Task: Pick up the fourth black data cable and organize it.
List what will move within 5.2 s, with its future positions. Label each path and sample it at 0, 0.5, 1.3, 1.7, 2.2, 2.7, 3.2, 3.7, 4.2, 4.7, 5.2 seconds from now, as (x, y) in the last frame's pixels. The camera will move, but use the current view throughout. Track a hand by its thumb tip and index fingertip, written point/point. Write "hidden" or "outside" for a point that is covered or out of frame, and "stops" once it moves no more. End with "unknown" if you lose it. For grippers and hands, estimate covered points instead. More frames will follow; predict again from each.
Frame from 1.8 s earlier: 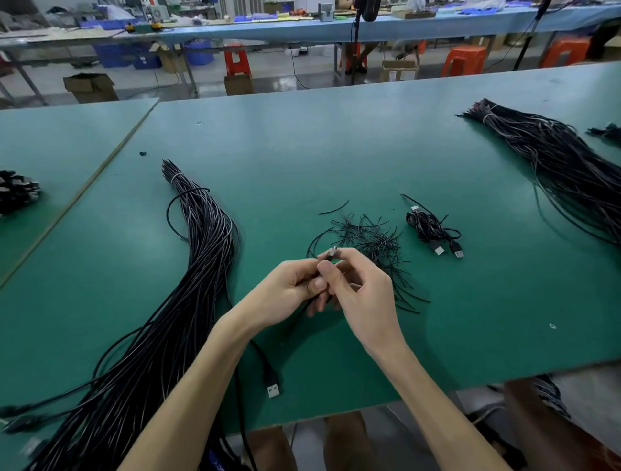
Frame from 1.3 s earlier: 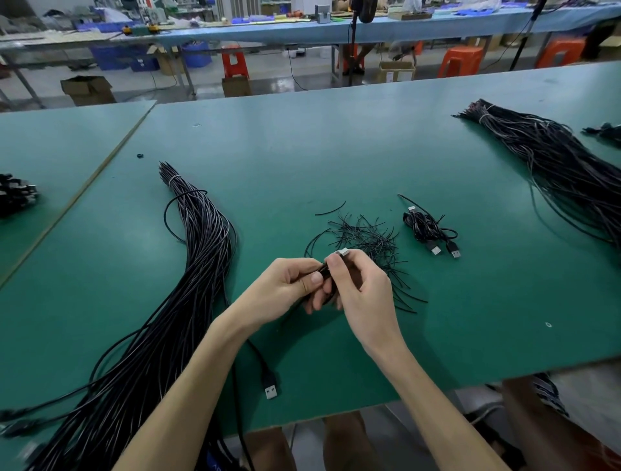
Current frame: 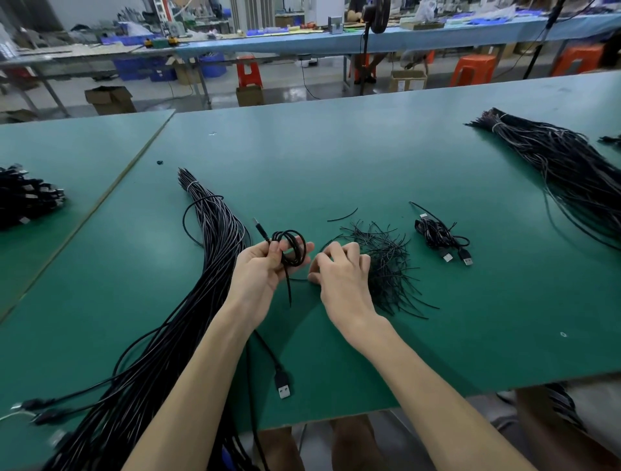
black USB data cable: (288, 249) (292, 252) (309, 267) (309, 269) (316, 273) (315, 270) (304, 263) (301, 268) (297, 259) (302, 255) (306, 260)
black twist tie: hidden (329, 241) (310, 249) (311, 254) (319, 255) (319, 256) (307, 256) (306, 256) (299, 260) (303, 260) (318, 259)
left hand: (281, 243)/(290, 251) (283, 245)/(296, 253) (307, 258)/(322, 257) (311, 262)/(323, 259) (316, 262)/(329, 273) (321, 259)/(325, 279) (307, 252)/(315, 274) (306, 249)/(317, 269) (294, 238)/(315, 260) (298, 238)/(323, 249) (304, 246)/(325, 256)
right hand: (317, 272)/(317, 269) (327, 243)/(328, 237) (320, 258)/(316, 255) (315, 261)/(314, 259) (323, 261)/(323, 260) (321, 258)/(322, 255) (315, 261)/(310, 257) (317, 261)/(311, 257) (313, 263)/(306, 260) (311, 266)/(309, 260) (319, 261)/(328, 256)

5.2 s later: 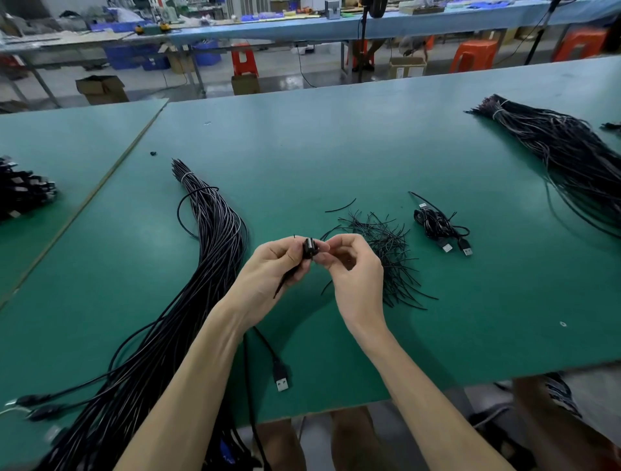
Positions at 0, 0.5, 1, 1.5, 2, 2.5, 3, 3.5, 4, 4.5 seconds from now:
black USB data cable: (305, 253) (313, 261) (310, 255) (324, 288) (317, 289) (308, 279) (298, 268) (303, 268) (301, 263) (318, 269)
black twist tie: (316, 251) (323, 252) (314, 252) (321, 271) (318, 276) (311, 270) (310, 263) (313, 263) (315, 258) (324, 259)
left hand: (302, 238)/(324, 248) (308, 252)/(323, 248) (304, 244)/(296, 258) (325, 274)/(313, 281) (331, 296)/(313, 289) (326, 285)/(304, 282) (313, 276)/(301, 273) (312, 271)/(322, 272) (311, 258)/(315, 266) (317, 262)/(321, 263)
right hand: (318, 253)/(327, 248) (320, 256)/(325, 252) (318, 255)/(313, 266) (321, 267)/(339, 289) (320, 271)/(333, 286) (309, 260)/(324, 269) (311, 258)/(315, 262) (315, 256)/(319, 259) (322, 262)/(328, 265) (323, 263)/(327, 257)

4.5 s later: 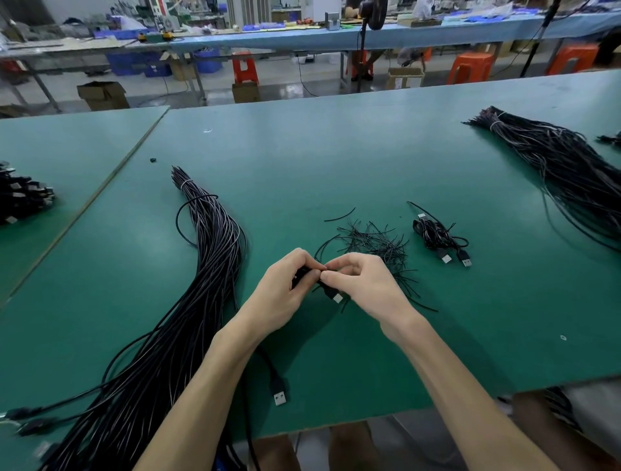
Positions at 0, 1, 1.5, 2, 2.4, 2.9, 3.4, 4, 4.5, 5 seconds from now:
black USB data cable: (316, 280) (312, 272) (309, 268) (310, 263) (306, 265) (313, 277) (310, 277) (323, 288) (317, 298) (317, 271)
left hand: (315, 272)/(319, 274) (319, 268)/(316, 271) (317, 261)/(316, 266) (309, 254)/(313, 260) (307, 254)/(311, 261) (316, 259)/(316, 269) (313, 259)/(311, 271) (327, 275)/(322, 281) (324, 276)/(314, 294) (315, 257)/(325, 261)
right hand: (321, 273)/(325, 268) (326, 265)/(325, 266) (319, 262)/(329, 252) (314, 273)/(332, 281) (309, 275)/(324, 286) (319, 273)/(328, 279) (319, 278)/(326, 288) (329, 273)/(332, 286) (323, 282)/(333, 286) (325, 261)/(329, 272)

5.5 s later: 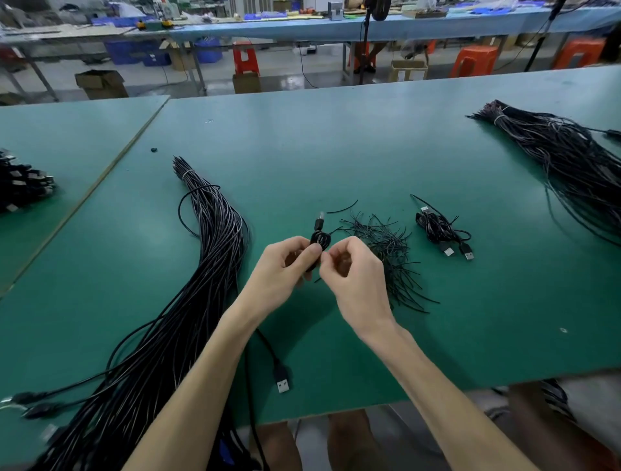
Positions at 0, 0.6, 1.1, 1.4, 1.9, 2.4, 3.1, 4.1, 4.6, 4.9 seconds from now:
black USB data cable: (318, 247) (319, 245) (305, 270) (300, 288) (313, 246) (306, 281) (313, 260) (325, 252) (428, 231) (438, 231)
black twist tie: (322, 253) (327, 248) (312, 263) (309, 281) (324, 251) (315, 276) (320, 261) (323, 254) hidden hidden
left hand: (316, 248)/(316, 265) (301, 231)/(324, 239) (313, 240)/(304, 268) (317, 257)/(300, 286) (315, 256)/(321, 245) (318, 261)/(309, 283) (316, 250)/(316, 258) (315, 252)/(320, 256) (314, 255)/(321, 261) (312, 254)/(320, 261)
right hand: (324, 254)/(330, 262) (331, 246)/(334, 256) (313, 265)/(323, 273) (317, 275)/(319, 279) (327, 250)/(327, 259) (324, 267)/(328, 275) (323, 260)/(326, 271) (322, 262)/(330, 254) (424, 245)/(433, 226) (411, 241)/(404, 224)

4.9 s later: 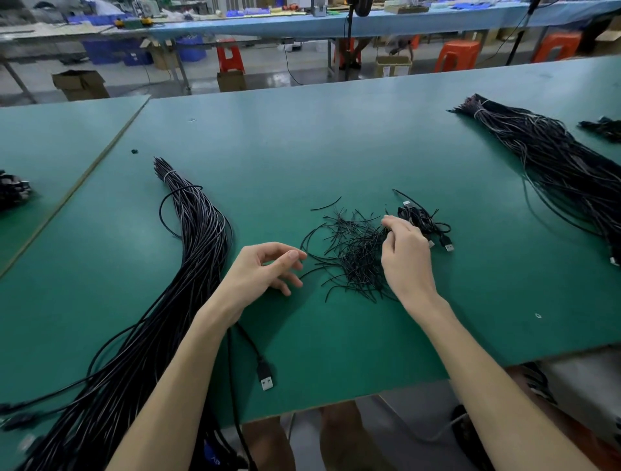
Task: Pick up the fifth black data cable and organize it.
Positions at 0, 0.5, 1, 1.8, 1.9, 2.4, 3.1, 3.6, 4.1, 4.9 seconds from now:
black USB data cable: hidden hidden (192, 233) (298, 244) (311, 239) (322, 226) (299, 235) (294, 306) (296, 307) (335, 285)
left hand: (296, 252)/(304, 258) (290, 252)/(300, 254) (210, 239)/(200, 230) (294, 240)/(294, 243) (308, 236)/(309, 237) (310, 245)/(309, 254) (276, 230)/(289, 241) (244, 213)/(288, 237) (276, 259)/(287, 224) (249, 243)/(261, 211)
right hand: (394, 236)/(387, 218) (380, 222)/(382, 218) (354, 242)/(353, 247) (354, 239)/(355, 247) (352, 239)/(353, 243) (357, 214)/(351, 217) (335, 241)/(333, 237) (328, 260)/(317, 251) (332, 251)/(323, 240) (396, 229)/(400, 205)

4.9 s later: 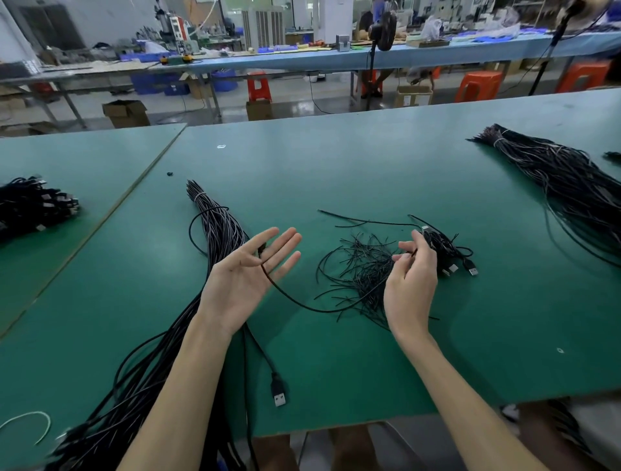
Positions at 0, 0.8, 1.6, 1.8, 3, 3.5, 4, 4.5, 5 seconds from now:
black USB data cable: (349, 307) (341, 318) (343, 296) (335, 293) (351, 295) (343, 283) (328, 261) (285, 273) (282, 272)
left hand: (268, 262)/(281, 232) (264, 240)/(276, 253) (249, 236)/(239, 263) (244, 238)/(235, 264) (253, 240)/(257, 248) (290, 251)/(289, 285) (306, 252)/(332, 263) (283, 241)/(318, 247) (269, 239)/(306, 241)
right hand: (410, 254)/(415, 231) (365, 263)/(361, 242) (353, 255)/(364, 230) (344, 258)/(354, 231) (293, 296)/(303, 310) (305, 293)/(337, 298) (319, 247)/(322, 261) (286, 258)/(278, 245) (292, 276)/(297, 291)

